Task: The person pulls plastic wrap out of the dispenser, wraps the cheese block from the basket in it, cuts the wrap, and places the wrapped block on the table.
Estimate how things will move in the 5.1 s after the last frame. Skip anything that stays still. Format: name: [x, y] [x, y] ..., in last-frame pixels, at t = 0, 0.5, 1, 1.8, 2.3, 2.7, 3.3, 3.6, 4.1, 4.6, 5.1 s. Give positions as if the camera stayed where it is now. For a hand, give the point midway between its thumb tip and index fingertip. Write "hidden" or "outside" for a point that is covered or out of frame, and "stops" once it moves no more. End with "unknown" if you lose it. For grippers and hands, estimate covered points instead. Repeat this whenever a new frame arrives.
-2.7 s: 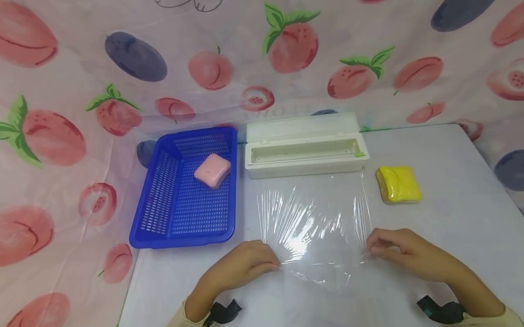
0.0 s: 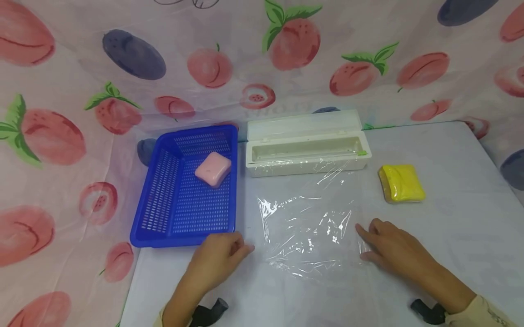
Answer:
pink cheese block: [213, 169] [213, 169] [213, 169] [214, 171] [203, 166] [244, 184] [312, 218] [315, 224] stops
left hand: [249, 250] [209, 176] [198, 155] [206, 170] [193, 165] [234, 177] [304, 205] [310, 210] [309, 209] [309, 206] [285, 247]

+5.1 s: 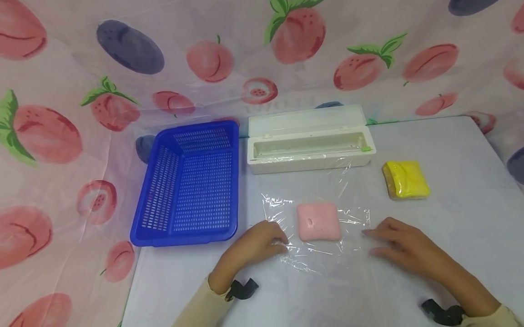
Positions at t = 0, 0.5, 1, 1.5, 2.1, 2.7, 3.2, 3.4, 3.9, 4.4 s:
clear plastic wrap sheet: [316, 224] [317, 225] [316, 224] [316, 223] [317, 222] [317, 221] [317, 216] stops
left hand: [288, 245] [278, 259] [278, 254] [275, 253] [276, 252] [278, 252] [276, 240] [274, 233] [301, 242] [299, 227]
right hand: [367, 244] [368, 258] [372, 253] [371, 250] [372, 250] [372, 245] [372, 231] [368, 231] [364, 227] [364, 226]

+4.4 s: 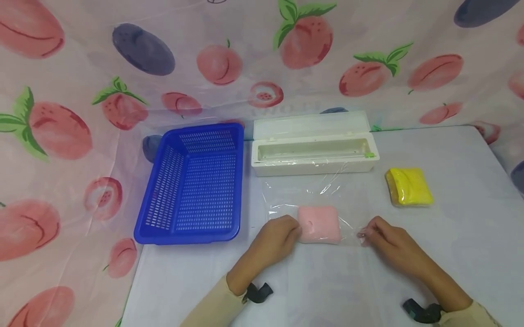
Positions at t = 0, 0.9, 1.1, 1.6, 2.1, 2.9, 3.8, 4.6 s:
pink cheese block: [318, 224] [319, 224] [318, 224] [318, 223] [317, 216] [316, 197] [316, 191] [316, 189]
clear plastic wrap sheet: [317, 216] [317, 215] [317, 215] [316, 215] [316, 209] [316, 195] [316, 189] [316, 188]
left hand: [301, 231] [312, 230] [310, 229] [310, 229] [308, 222] [300, 188] [300, 178] [306, 179]
right hand: [366, 232] [335, 230] [328, 230] [328, 232] [329, 217] [331, 183] [330, 179] [325, 182]

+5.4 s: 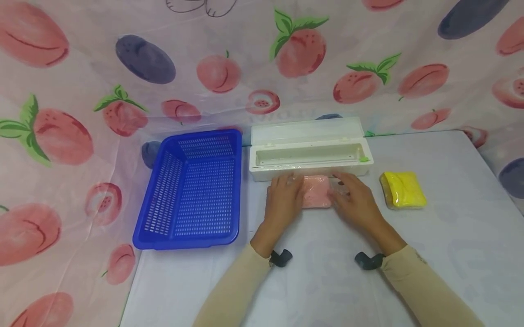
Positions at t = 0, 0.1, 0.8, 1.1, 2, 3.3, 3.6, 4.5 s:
left hand: [305, 181] [311, 178] [358, 160] [361, 160] [355, 159] unknown
right hand: [332, 179] [345, 171] [359, 156] stops

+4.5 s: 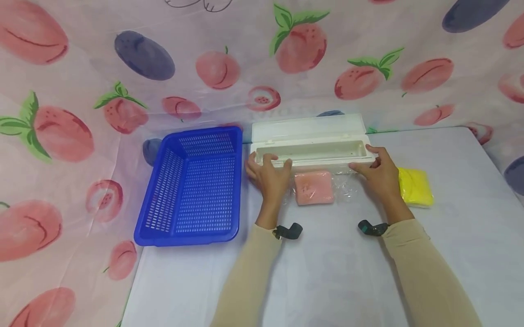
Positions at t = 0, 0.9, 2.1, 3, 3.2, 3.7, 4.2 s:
pink cheese block: [314, 187] [314, 187] [314, 187] [314, 193] [317, 199] [316, 210] [315, 209]
clear plastic wrap sheet: [314, 187] [314, 187] [317, 187] [312, 196] [317, 202] [316, 214] [315, 214]
left hand: [284, 159] [259, 160] [285, 178] [296, 190] [303, 202] [304, 202] [301, 225]
right hand: [361, 153] [360, 153] [356, 176] [338, 181] [334, 184] [332, 193] [332, 218]

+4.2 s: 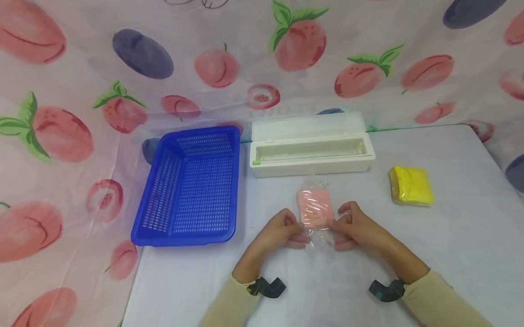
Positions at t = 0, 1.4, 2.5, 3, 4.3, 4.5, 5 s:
pink cheese block: [315, 208] [314, 210] [315, 209] [316, 210] [314, 218] stops
clear plastic wrap sheet: [315, 213] [314, 206] [315, 206] [316, 209] [315, 225] stops
left hand: [301, 224] [310, 214] [315, 214] [321, 219] [314, 216] [315, 217] [310, 231]
right hand: [332, 217] [323, 215] [328, 216] [337, 213] [327, 242] [325, 250] [325, 238]

